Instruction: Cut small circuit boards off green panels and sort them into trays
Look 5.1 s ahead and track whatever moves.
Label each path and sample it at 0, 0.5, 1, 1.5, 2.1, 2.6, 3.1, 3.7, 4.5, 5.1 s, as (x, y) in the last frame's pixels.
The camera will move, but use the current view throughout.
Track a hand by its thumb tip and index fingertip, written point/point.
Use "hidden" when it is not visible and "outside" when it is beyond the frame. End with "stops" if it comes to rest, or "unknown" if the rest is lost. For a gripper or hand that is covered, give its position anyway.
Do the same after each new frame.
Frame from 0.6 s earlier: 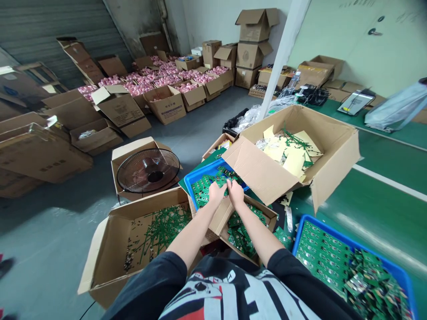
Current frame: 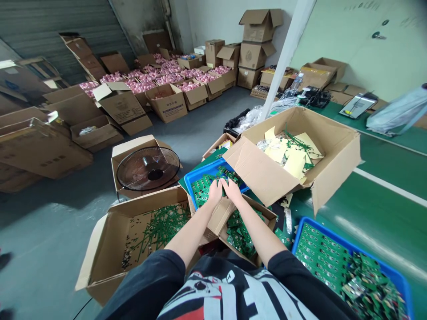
green circuit board panel: (223, 187) (224, 188) (226, 188) (228, 187) (207, 195) (211, 193) (215, 188) (217, 187) (221, 192) (221, 190)
left hand: (221, 180)/(221, 186) (223, 180)/(223, 187) (224, 182)/(224, 187) (227, 181)/(227, 185) (210, 186)/(206, 186) (210, 193)/(204, 191) (223, 189)/(220, 187) (222, 183)/(218, 184) (221, 184)/(220, 188) (218, 181)/(220, 185)
right hand: (223, 179)/(225, 185) (224, 182)/(225, 187) (226, 184)/(226, 187) (229, 182)/(229, 186) (230, 187)/(230, 184) (222, 189)/(222, 187) (221, 180)/(219, 185) (223, 180)/(224, 187) (233, 175)/(233, 178) (222, 182)/(222, 188)

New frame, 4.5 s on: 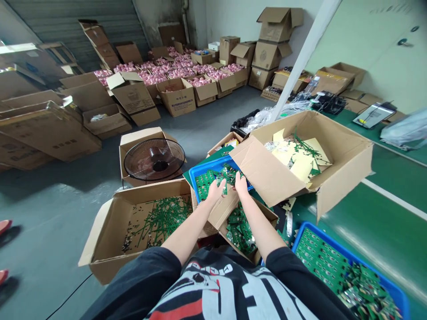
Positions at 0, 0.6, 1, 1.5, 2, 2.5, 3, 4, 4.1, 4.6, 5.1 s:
right hand: (237, 173)/(236, 176) (226, 177)/(225, 183) (227, 181)/(227, 186) (229, 184)/(229, 190) (230, 183)/(229, 189) (229, 184)/(228, 189) (229, 184)/(228, 188) (230, 184)/(229, 190) (232, 183)/(229, 190) (228, 183)/(228, 190) (228, 183)/(229, 189)

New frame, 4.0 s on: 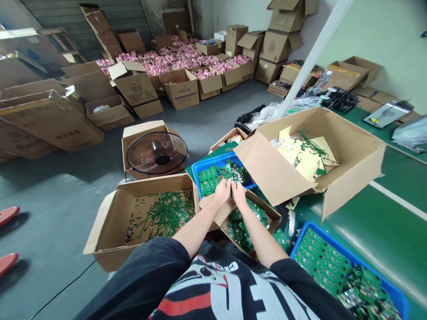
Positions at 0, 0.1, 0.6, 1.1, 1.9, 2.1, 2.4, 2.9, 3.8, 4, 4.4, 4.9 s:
green circuit board panel: (231, 188) (230, 189) (230, 187) (229, 186) (231, 180) (233, 184) (236, 189) (232, 182) (231, 187) (236, 180) hidden hidden
left hand: (229, 180)/(230, 184) (226, 178)/(229, 184) (228, 182)/(229, 185) (229, 181)/(228, 184) (224, 166)/(231, 176) (224, 167)/(230, 178) (225, 169)/(231, 179) (232, 178)/(230, 182) (229, 186)/(228, 187) (237, 178)/(233, 177) (222, 184)/(226, 178) (191, 198)/(195, 186)
right hand: (233, 181)/(232, 187) (235, 180)/(231, 186) (231, 180)/(231, 187) (231, 180)/(231, 186) (239, 168)/(235, 176) (242, 172)/(237, 180) (248, 176)/(237, 179) (234, 176)/(236, 185) (232, 184)/(231, 188) (238, 177)/(236, 180) (238, 178)/(239, 174) (218, 185)/(218, 182)

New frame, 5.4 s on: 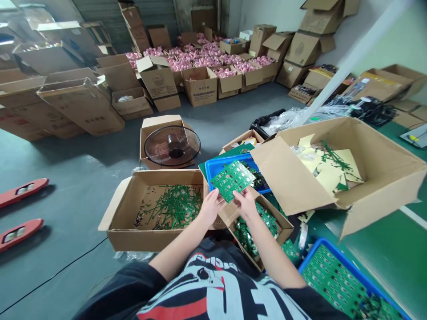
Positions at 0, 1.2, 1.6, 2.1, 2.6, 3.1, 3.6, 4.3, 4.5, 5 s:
green circuit board panel: (233, 180) (248, 203) (246, 204) (260, 200) (257, 184) (260, 186) (252, 185) (250, 188) (249, 187) (243, 182)
left hand: (218, 189)/(221, 189) (234, 197)/(230, 192) (235, 199)/(231, 192) (230, 187)/(223, 180) (243, 185)/(241, 183) (247, 185)/(242, 181) (247, 190)/(241, 184) (240, 183)/(235, 183) (239, 184)/(235, 184) (231, 169)/(234, 177)
right hand: (234, 191)/(238, 187) (243, 192)/(244, 188) (242, 194)/(244, 194) (262, 191)/(254, 191) (249, 189)/(244, 191) (253, 176)/(250, 181) (247, 178)/(247, 181) (241, 181)/(242, 183) (243, 182)/(245, 183) (239, 185)/(242, 188)

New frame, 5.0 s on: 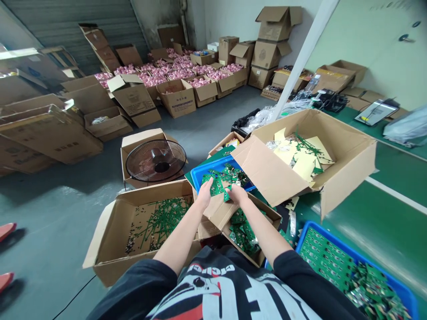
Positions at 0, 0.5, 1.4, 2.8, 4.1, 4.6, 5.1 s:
green circuit board panel: (216, 187) (187, 220) (226, 198) (224, 192) stops
left hand: (214, 175)/(219, 182) (184, 194)/(188, 212) (225, 183)/(220, 194) (222, 190)/(219, 194) (225, 185)/(227, 188) (224, 185)/(223, 186) (223, 187)/(220, 188)
right hand: (226, 189)/(230, 190) (229, 184)/(230, 185) (239, 185)/(234, 200) (224, 188)/(225, 193) (227, 184)/(226, 184) (227, 182)/(225, 189) (225, 186)/(225, 191)

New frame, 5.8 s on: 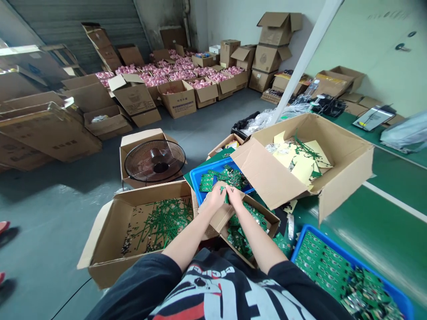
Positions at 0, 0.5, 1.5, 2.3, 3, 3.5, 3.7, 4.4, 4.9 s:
green circuit board panel: (225, 193) (226, 193) hidden (220, 189) (219, 192) stops
left hand: (225, 189)/(224, 190) (225, 190)/(224, 192) (215, 186)/(205, 181) (219, 198)/(218, 182) (224, 193)/(216, 189) (224, 194)/(216, 189) (223, 194)/(216, 189) (215, 190)/(214, 191) (215, 183)/(216, 189)

